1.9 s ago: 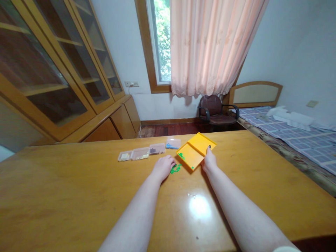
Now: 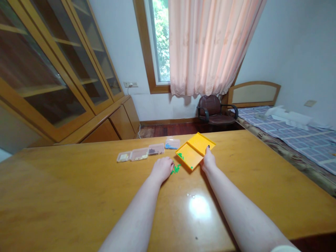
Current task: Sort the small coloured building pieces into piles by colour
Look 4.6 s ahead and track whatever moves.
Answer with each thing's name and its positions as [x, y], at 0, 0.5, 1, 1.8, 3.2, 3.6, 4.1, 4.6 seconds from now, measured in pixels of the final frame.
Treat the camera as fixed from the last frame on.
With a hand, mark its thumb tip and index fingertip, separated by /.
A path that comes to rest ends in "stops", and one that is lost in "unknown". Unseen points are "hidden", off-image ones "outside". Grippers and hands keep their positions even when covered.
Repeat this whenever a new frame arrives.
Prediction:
left hand: [173, 165]/[172, 167] [174, 167]/[173, 168] [174, 165]/[172, 166] [176, 165]/[173, 165] [182, 171]/[185, 165] [180, 169]/[184, 168] [169, 161]/[171, 158] [168, 162]/[173, 160]

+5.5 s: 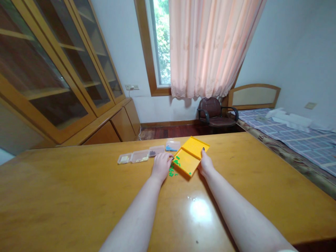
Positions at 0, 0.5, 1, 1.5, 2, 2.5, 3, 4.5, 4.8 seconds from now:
left hand: [171, 159]/[172, 157] [166, 163]/[170, 161] [167, 163]/[167, 163] [171, 159]/[174, 158] [168, 164]/[171, 164] [168, 162]/[168, 163] [168, 159]/[171, 155] [174, 160]/[175, 159] [168, 162]/[171, 160]

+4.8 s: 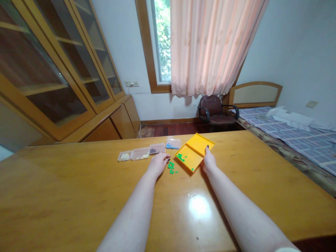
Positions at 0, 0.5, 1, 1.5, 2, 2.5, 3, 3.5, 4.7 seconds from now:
left hand: [168, 160]/[171, 158] [168, 161]/[170, 161] [169, 158]/[173, 155] [170, 162]/[171, 163] [169, 157]/[170, 157] [167, 168]/[169, 165] [168, 167]/[168, 167] [170, 158]/[171, 157] [167, 162]/[168, 161]

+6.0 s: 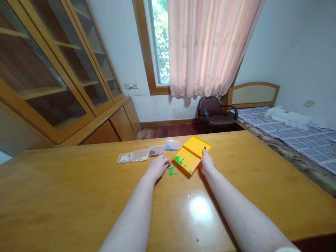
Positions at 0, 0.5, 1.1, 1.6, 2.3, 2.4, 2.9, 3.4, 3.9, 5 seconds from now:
yellow hinged plastic box: [192, 154] [186, 158] [189, 153] [190, 155] [191, 154] [191, 154] [190, 155] [193, 153] stops
left hand: [168, 165]/[170, 165] [167, 156]/[170, 155] [167, 169]/[167, 166] [167, 169]/[167, 168] [166, 163]/[168, 161] [167, 165]/[168, 164] [167, 159]/[168, 160] [168, 165]/[169, 164] [168, 165]/[168, 166] [169, 169]/[170, 169]
right hand: [202, 148]/[197, 147] [197, 150]/[190, 150] [200, 151]/[191, 148] [201, 149]/[195, 148] [201, 149]/[196, 148] [202, 149]/[197, 148] [201, 149]/[195, 148] [203, 148]/[198, 147] stops

